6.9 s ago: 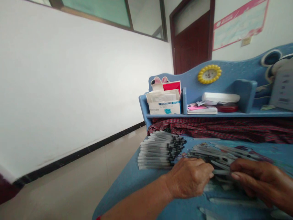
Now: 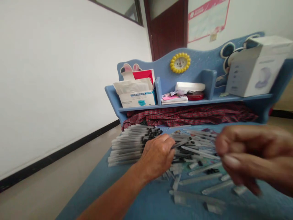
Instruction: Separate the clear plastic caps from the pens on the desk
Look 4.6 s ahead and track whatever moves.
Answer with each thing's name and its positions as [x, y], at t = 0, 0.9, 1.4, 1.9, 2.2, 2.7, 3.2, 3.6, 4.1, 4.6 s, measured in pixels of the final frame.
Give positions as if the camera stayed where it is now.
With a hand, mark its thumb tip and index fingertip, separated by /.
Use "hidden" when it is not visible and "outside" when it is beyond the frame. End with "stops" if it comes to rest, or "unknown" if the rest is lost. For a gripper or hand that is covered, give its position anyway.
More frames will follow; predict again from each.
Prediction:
translucent pen with black tip: [179, 144] [189, 147] [192, 150] [190, 148] [191, 150] [190, 150] [191, 151] [189, 152] [183, 150] [187, 153]
left hand: [172, 150]/[172, 150] [182, 152]/[183, 153] [185, 154]/[187, 157] [183, 153]/[186, 155] [183, 154]/[185, 155] [182, 154]/[185, 155] [183, 155]/[185, 156] [180, 155]/[180, 163] [176, 154]/[177, 158] [179, 157]/[178, 162]
right hand: [225, 165]/[220, 166] [198, 145]/[213, 157] [202, 149]/[208, 154] [202, 145]/[208, 155] [202, 151]/[203, 147] [200, 150]/[201, 147] [199, 148]/[209, 157] [201, 146]/[207, 155] [206, 160]/[205, 156] [202, 153]/[205, 157]

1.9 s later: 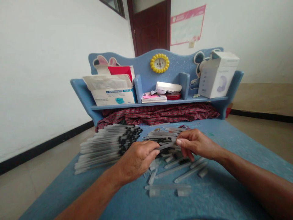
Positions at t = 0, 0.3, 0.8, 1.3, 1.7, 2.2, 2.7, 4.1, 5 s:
translucent pen with black tip: [165, 146] [166, 147] [166, 147] [166, 148] [165, 149] [159, 149] [163, 151] [159, 149] [106, 146]
left hand: [159, 151]/[161, 152] [159, 152]/[161, 153] [158, 152]/[161, 153] [158, 153]/[161, 154] [156, 154]/[156, 161] [152, 153]/[154, 157] [155, 156]/[155, 160] [150, 152]/[144, 160] [110, 151]/[92, 171]
right hand: [175, 142]/[180, 150] [175, 148]/[177, 144] [173, 147]/[175, 144] [173, 145]/[181, 152] [174, 143]/[180, 150] [179, 155]/[178, 152] [175, 149]/[178, 153] [176, 150]/[177, 154] [191, 142]/[200, 150]

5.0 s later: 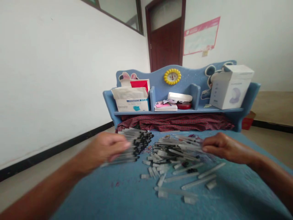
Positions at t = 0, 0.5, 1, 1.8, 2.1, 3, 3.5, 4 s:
translucent pen with black tip: [128, 145] [145, 184] [130, 180] [150, 159] [181, 151] [177, 155] [178, 158] [177, 159]
left hand: [131, 150]/[118, 163] [149, 189]/[144, 196] [134, 181]/[132, 184] [147, 165]/[147, 168] [174, 157]/[175, 158] [170, 158]/[172, 160] [171, 160]/[172, 163] [170, 161]/[171, 164]

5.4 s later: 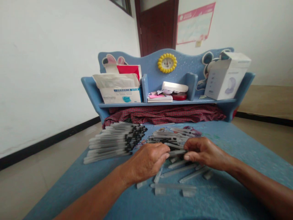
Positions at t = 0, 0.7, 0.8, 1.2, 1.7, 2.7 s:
translucent pen with black tip: [176, 153] [176, 154] [176, 156] [174, 158] [173, 156] [146, 144]
left hand: [167, 155]/[169, 158] [168, 156]/[169, 161] [167, 158]/[168, 164] [167, 165]/[166, 163] [164, 160]/[159, 169] [143, 147]/[137, 151]
right hand: [182, 155]/[188, 159] [182, 156]/[189, 162] [183, 158]/[189, 163] [184, 162]/[190, 163] [185, 159]/[188, 161] [192, 144]/[195, 149]

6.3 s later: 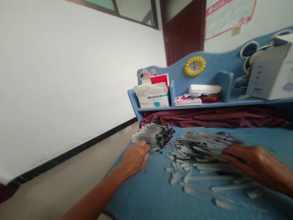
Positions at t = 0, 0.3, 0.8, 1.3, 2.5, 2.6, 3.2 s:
left hand: [147, 154]/[147, 154] [168, 155]/[168, 156] [199, 155]/[198, 159] stops

